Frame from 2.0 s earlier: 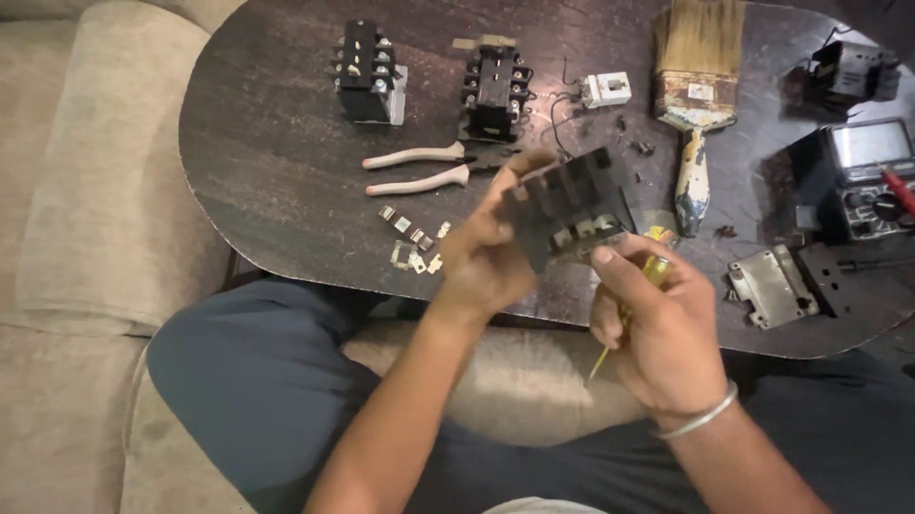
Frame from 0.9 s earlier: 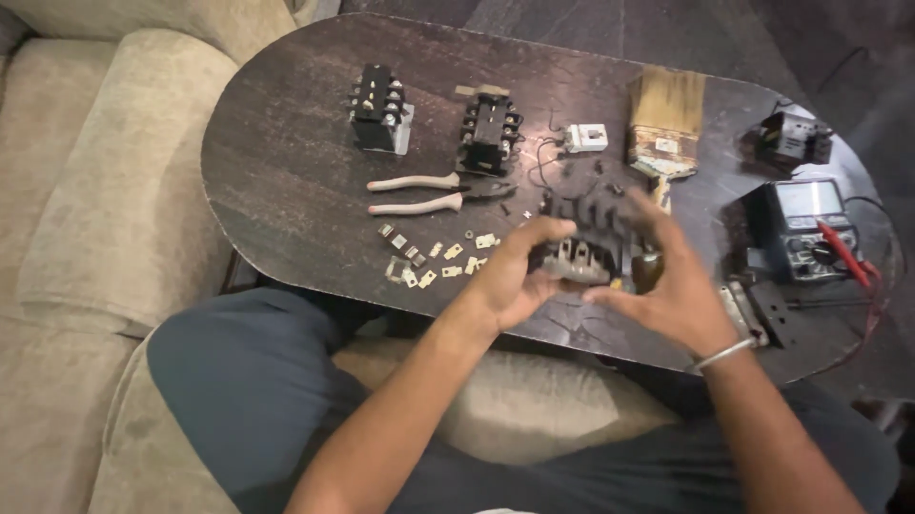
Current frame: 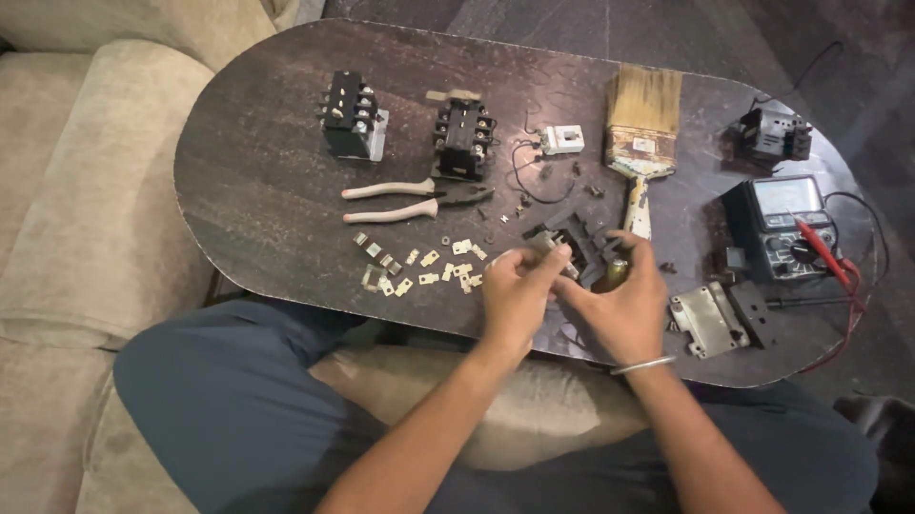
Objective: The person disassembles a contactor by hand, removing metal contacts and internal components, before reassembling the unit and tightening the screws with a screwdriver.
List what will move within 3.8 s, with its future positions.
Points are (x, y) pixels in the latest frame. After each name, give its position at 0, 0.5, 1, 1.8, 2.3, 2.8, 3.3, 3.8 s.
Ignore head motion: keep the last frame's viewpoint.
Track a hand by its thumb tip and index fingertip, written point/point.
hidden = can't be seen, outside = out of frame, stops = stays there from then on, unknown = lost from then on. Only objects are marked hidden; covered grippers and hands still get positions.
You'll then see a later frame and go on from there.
black contactor housing with metal core: (572, 250) (582, 250) (588, 240) (604, 234) stops
yellow screwdriver: (613, 277) (628, 271) (630, 267) (645, 267) stops
left hand: (560, 251)/(557, 266) (558, 253)/(560, 260) (578, 242)/(577, 253) (603, 241)/(594, 253) (603, 239)/(593, 255) (599, 239)/(590, 256) stops
right hand: (557, 280)/(614, 238) (569, 293)/(622, 239) (593, 275)/(615, 242) (607, 272)/(632, 237) (611, 271)/(629, 240) (608, 272)/(629, 242) (604, 276)/(631, 241) (600, 278)/(633, 239)

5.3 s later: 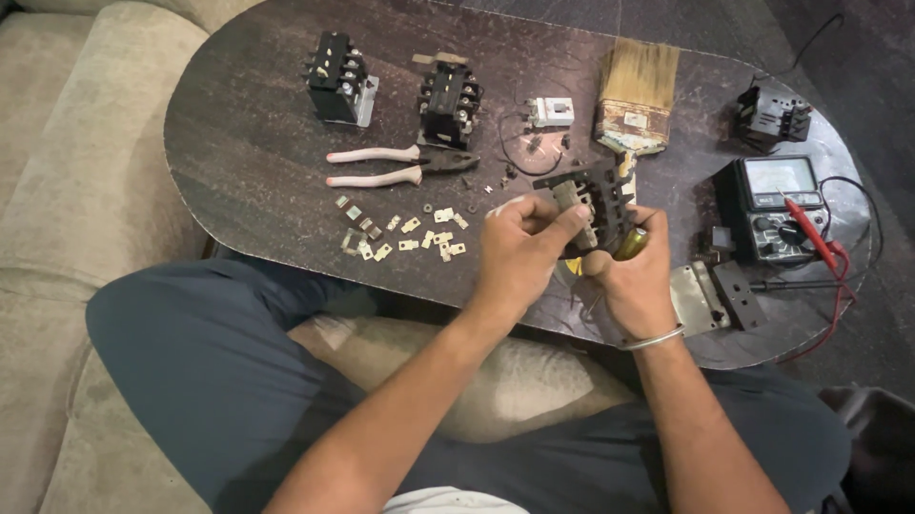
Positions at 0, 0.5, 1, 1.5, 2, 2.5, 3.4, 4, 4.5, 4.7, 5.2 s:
black contactor housing with metal core: (589, 207) (585, 210) (585, 211) (590, 207) (598, 210) (606, 205) (612, 202) (604, 203) (603, 205) (595, 209) (573, 219)
yellow screwdriver: (629, 247) (624, 251) (626, 250) (632, 248) (635, 253) (645, 249) (647, 246) (644, 247) (647, 248) (639, 250) (648, 249)
left hand: (580, 212)/(570, 227) (581, 211)/(570, 230) (585, 211)/(573, 231) (587, 206)/(575, 228) (593, 209)/(579, 227) (601, 209)/(589, 224) (606, 203)/(596, 220) (603, 206)/(583, 227) (594, 205)/(584, 217) (587, 210)/(573, 217) (560, 219)/(550, 223)
right hand: (580, 251)/(621, 216) (580, 259)/(619, 216) (586, 252)/(617, 221) (588, 250)/(625, 219) (583, 256)/(634, 214) (605, 249)/(639, 212) (610, 246)/(642, 212) (603, 244)/(642, 209) (604, 240)/(633, 207) (599, 245)/(625, 210) (627, 241)/(641, 209)

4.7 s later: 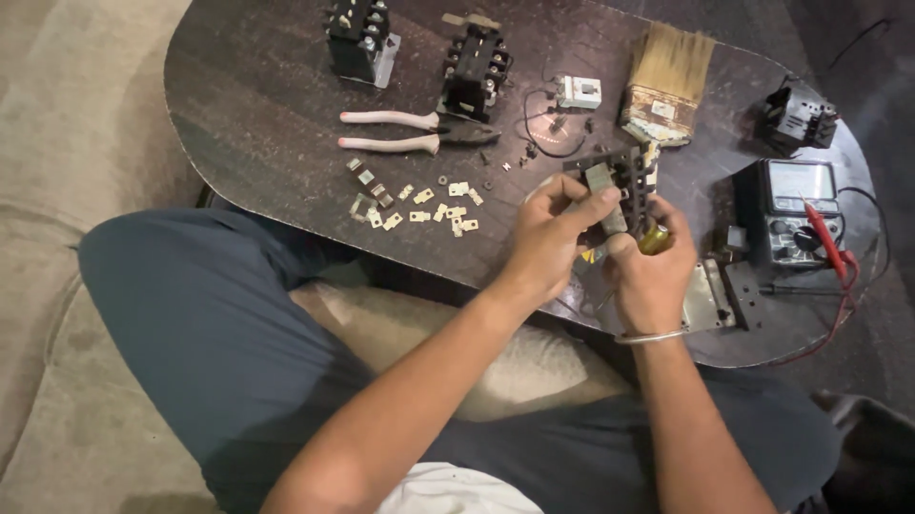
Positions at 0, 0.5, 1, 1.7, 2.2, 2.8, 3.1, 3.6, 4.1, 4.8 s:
black contactor housing with metal core: (615, 194) (591, 203) (582, 198) (592, 192) (595, 194) (594, 196) (597, 208) (595, 204) (599, 202) (605, 205)
yellow screwdriver: (653, 241) (662, 241) (724, 235) (631, 252) (638, 255) (720, 267) (786, 302) (690, 249) (680, 249) (651, 293)
left hand: (607, 195)/(591, 201) (578, 201)/(566, 205) (578, 197)/(562, 199) (575, 204)/(562, 208) (585, 202)/(570, 204) (582, 202)/(553, 160) (585, 213)/(567, 151) (586, 207)/(573, 153) (590, 205)/(580, 152) (596, 208)/(586, 155)
right hand: (615, 232)/(642, 199) (644, 231)/(659, 199) (741, 235)/(774, 239) (597, 263)/(674, 273) (609, 259)/(679, 277) (737, 269)/(795, 295) (813, 325)/(850, 290) (692, 255)/(751, 244) (683, 242)/(734, 243) (630, 307)/(669, 290)

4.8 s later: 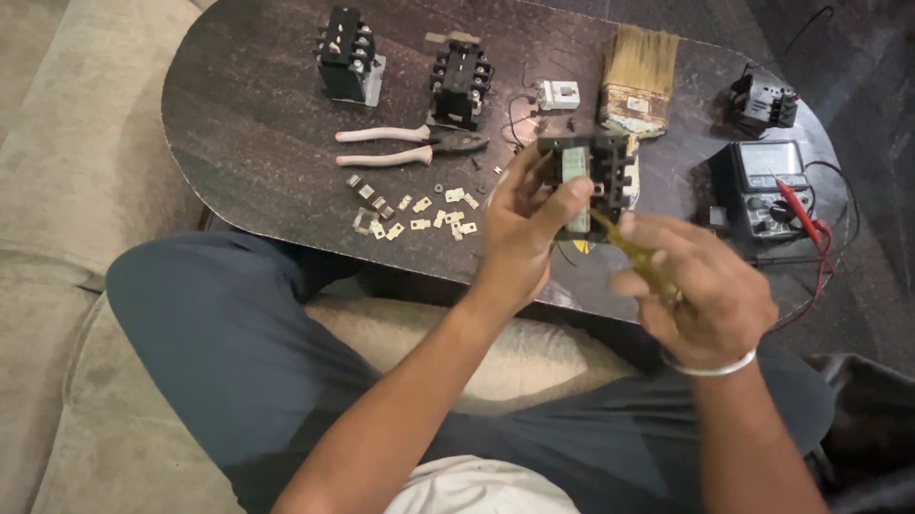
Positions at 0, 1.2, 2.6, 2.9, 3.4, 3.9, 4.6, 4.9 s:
black contactor housing with metal core: (588, 186) (601, 189) (607, 200) (609, 202) (608, 205) (597, 197) (606, 201) (612, 206)
yellow screwdriver: (638, 257) (681, 178) (726, 203) (698, 237) (642, 262) (680, 263) (705, 273) (708, 261)
left hand: (579, 188)/(565, 141) (596, 179)/(600, 157) (591, 189)/(604, 167) (596, 196)/(602, 166) (597, 201)/(593, 160) (584, 196)/(578, 151) (591, 204)/(580, 141) (600, 218)/(582, 144)
right hand: (620, 273)/(654, 250) (697, 181)/(705, 159) (754, 185)/(751, 180) (737, 226)/(743, 228) (646, 273)/(673, 293) (667, 324)/(707, 305) (725, 286)/(759, 275) (723, 271)/(777, 276)

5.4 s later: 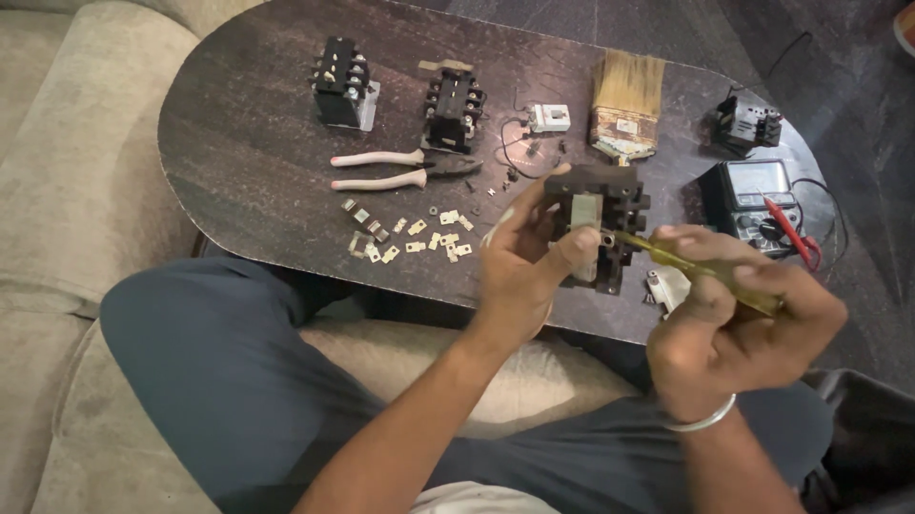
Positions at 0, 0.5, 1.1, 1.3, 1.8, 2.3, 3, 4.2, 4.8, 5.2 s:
black contactor housing with metal core: (598, 227) (592, 229) (589, 225) (594, 227) (587, 225) (584, 233) (560, 218) (585, 236) (591, 264) (591, 262)
yellow screwdriver: (695, 270) (721, 276) (752, 259) (700, 274) (631, 276) (637, 268) (622, 258) (611, 181) (610, 177) (637, 173)
left hand: (588, 236)/(571, 171) (584, 231)/(569, 174) (580, 225)/(566, 175) (588, 230)/(564, 171) (582, 230)/(559, 174) (588, 238)/(558, 178) (568, 235)/(524, 175) (567, 218)/(575, 204) (556, 226)/(606, 229) (564, 233)/(610, 224)
right hand: (705, 271)/(750, 278) (751, 283)/(794, 266) (790, 263)/(828, 258) (722, 269)/(757, 276) (621, 283)/(665, 286) (635, 260)/(678, 277) (619, 254)/(659, 263) (588, 195)/(608, 152) (613, 193)/(578, 138) (627, 188)/(627, 138)

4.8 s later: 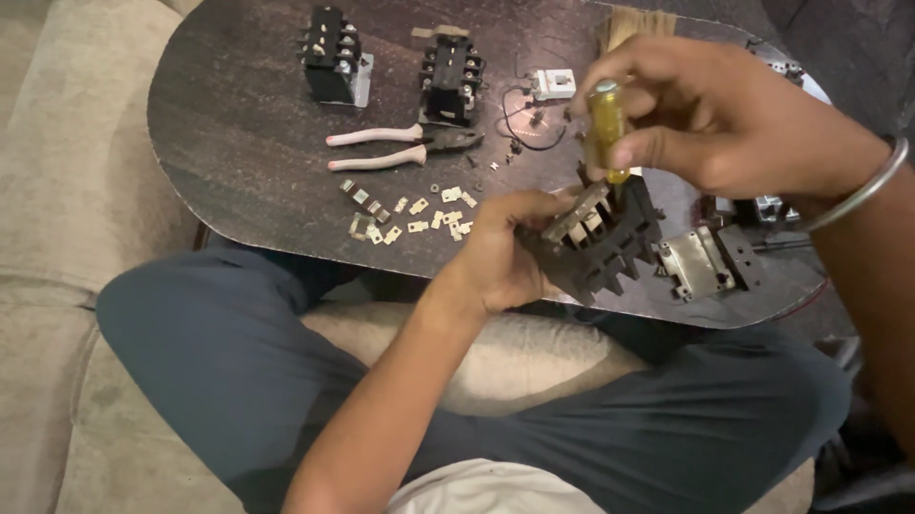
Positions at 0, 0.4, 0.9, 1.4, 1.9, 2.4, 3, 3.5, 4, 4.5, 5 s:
black contactor housing with metal core: (595, 237) (594, 235) (587, 228) (576, 207) (574, 198) (587, 199) (599, 201) (595, 199) (579, 197) (619, 215) (629, 213)
yellow screwdriver: (610, 143) (640, 137) (773, 149) (719, 214) (675, 202) (712, 212) (704, 205) (692, 200) (750, 191) (668, 211) (619, 291)
left hand: (556, 200)/(609, 200) (565, 206)/(613, 194) (559, 180)/(609, 204) (544, 182)/(581, 162) (535, 182)/(571, 149) (545, 186)/(576, 148) (548, 182)/(587, 152) (557, 182)/(596, 146) (531, 180)/(569, 156) (585, 205)/(600, 147) (603, 203)/(582, 162)
right hand: (615, 160)/(575, 103) (629, 154)/(628, 100) (741, 146)/(713, 141) (710, 185)/(797, 200) (674, 183)/(741, 202) (716, 183)/(787, 207) (712, 173)/(778, 192) (672, 178)/(748, 196) (743, 168)/(810, 175) (689, 205)/(647, 178) (695, 193)/(630, 189)

